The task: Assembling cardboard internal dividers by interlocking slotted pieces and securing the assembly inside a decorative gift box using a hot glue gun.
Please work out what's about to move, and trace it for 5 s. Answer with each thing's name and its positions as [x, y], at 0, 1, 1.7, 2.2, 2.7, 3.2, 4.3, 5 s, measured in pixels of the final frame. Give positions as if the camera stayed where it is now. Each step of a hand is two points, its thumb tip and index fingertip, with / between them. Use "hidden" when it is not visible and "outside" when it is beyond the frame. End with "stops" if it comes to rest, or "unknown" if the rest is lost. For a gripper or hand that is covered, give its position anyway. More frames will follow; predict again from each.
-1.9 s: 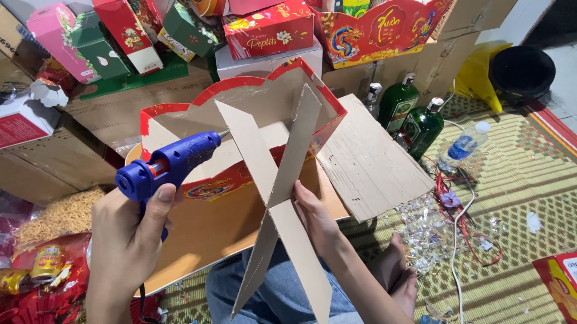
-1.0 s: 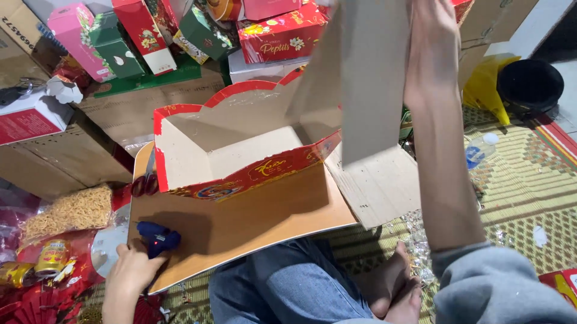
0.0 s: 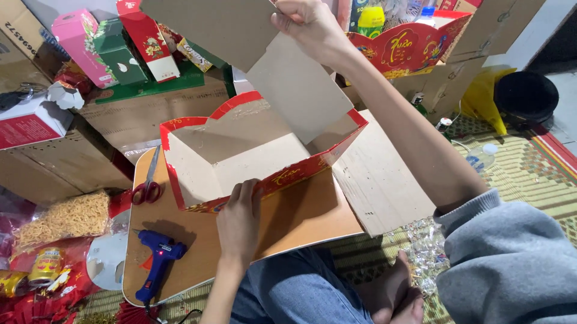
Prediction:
X-shaped cardboard divider: [266, 54] [247, 153] [259, 175] [262, 183] [265, 185] [264, 186] [271, 185] [271, 183]
red scalloped gift box: [257, 155] [269, 187] stops
left hand: [259, 193]/[255, 182] [173, 174]/[173, 152] [224, 207]/[220, 157] [229, 220]/[223, 167] [234, 222]/[226, 170] [236, 222]/[225, 171] [235, 224]/[225, 169] [228, 226]/[248, 174]
right hand: [275, 18]/[277, 26] [258, 141]/[254, 142] [275, 174]/[264, 171] [271, 183]/[267, 183] [272, 186]/[268, 185] [270, 188]/[269, 186] [350, 184]/[299, 147] [348, 185]/[297, 146]

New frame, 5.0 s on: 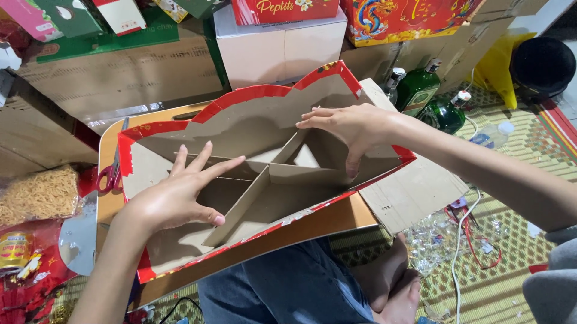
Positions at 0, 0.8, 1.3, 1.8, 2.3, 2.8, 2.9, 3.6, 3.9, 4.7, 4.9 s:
left hand: [215, 227]/[240, 160] [298, 118]/[290, 127] [294, 129]/[285, 141] [295, 131]/[288, 144] [297, 129]/[291, 145] [296, 132]/[291, 145] [295, 131]/[287, 149] [295, 132]/[286, 151] [295, 134]/[292, 144] [299, 126]/[286, 144] [300, 126]/[287, 143]
right hand: [360, 174]/[300, 124] [356, 177]/[306, 128] [332, 152]/[305, 87] [301, 83]/[286, 74] [284, 78]/[302, 92] [262, 49]/[269, 34] [270, 59]/[276, 36] [276, 39]/[283, 31] [269, 31]/[278, 29] [301, 63]/[317, 73] [301, 56]/[319, 65]

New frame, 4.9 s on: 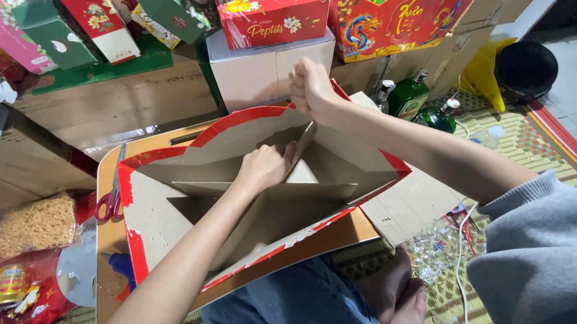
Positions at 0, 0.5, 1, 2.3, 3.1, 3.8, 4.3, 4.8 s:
X-shaped cardboard divider: [271, 192] [274, 188] [276, 187] [258, 201] [253, 199] [254, 198] [258, 194] [259, 196]
left hand: [296, 144]/[285, 160] [294, 143]/[289, 160] [296, 143]/[291, 161] [177, 163]/[175, 177] [198, 172]/[190, 182] [189, 182]/[187, 184] [190, 176]/[189, 182] [191, 187]/[185, 176]
right hand: [294, 76]/[312, 84] [309, 114]/[290, 114] [312, 184]/[333, 172] [233, 191]/[242, 179] [230, 182]/[250, 189] [232, 181]/[250, 192] [241, 187]/[248, 190] [243, 188]/[249, 188]

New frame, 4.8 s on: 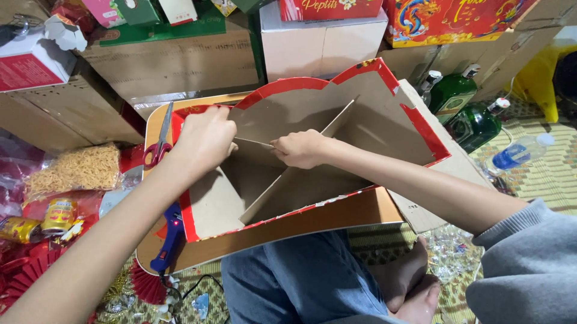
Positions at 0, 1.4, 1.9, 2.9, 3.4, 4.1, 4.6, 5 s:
X-shaped cardboard divider: [289, 163] [291, 161] [293, 167] [299, 157] [303, 155] stops
left hand: [230, 146]/[225, 135] [254, 211]/[240, 136] [253, 212]/[235, 173] [257, 213]/[240, 135] [256, 212]/[241, 134] [262, 210]/[244, 135] stops
right hand: [277, 153]/[281, 155] [277, 150]/[280, 144] [266, 168]/[269, 152] [388, 130]/[371, 85] [387, 162]/[344, 102] [388, 157]/[350, 106] stops

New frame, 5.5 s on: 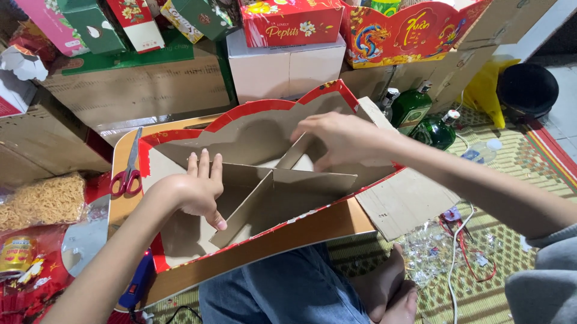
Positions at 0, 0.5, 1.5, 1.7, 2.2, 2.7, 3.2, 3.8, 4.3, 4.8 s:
right hand: [317, 171]/[297, 140] [278, 171]/[284, 167] [307, 153]/[297, 132] [294, 145]/[299, 138] [300, 121]/[310, 127] [338, 180]/[308, 131] [352, 183]/[311, 128] [350, 178]/[307, 126] [351, 183]/[307, 127] [237, 231]/[211, 217]

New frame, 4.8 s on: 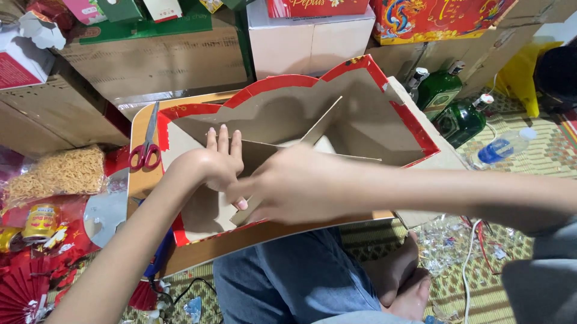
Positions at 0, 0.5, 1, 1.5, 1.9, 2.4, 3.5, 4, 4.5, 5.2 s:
X-shaped cardboard divider: [293, 146] [296, 149] [294, 156] [292, 159] [291, 162] [285, 173] stops
left hand: [247, 206]/[234, 137] [244, 199]/[236, 132] [252, 214]/[233, 135] [239, 204]/[230, 139] [242, 199]/[231, 128] [104, 222]/[130, 228] [188, 268]/[183, 251] [154, 230]/[152, 241] [142, 201]/[138, 216] [156, 195]/[149, 215]
right hand: [259, 210]/[232, 195] [249, 192]/[252, 190] [337, 140]/[339, 132] [176, 260]/[193, 239] [173, 244]/[187, 244] [253, 178]/[271, 217] [286, 221]/[290, 221] [272, 224]/[281, 249] stops

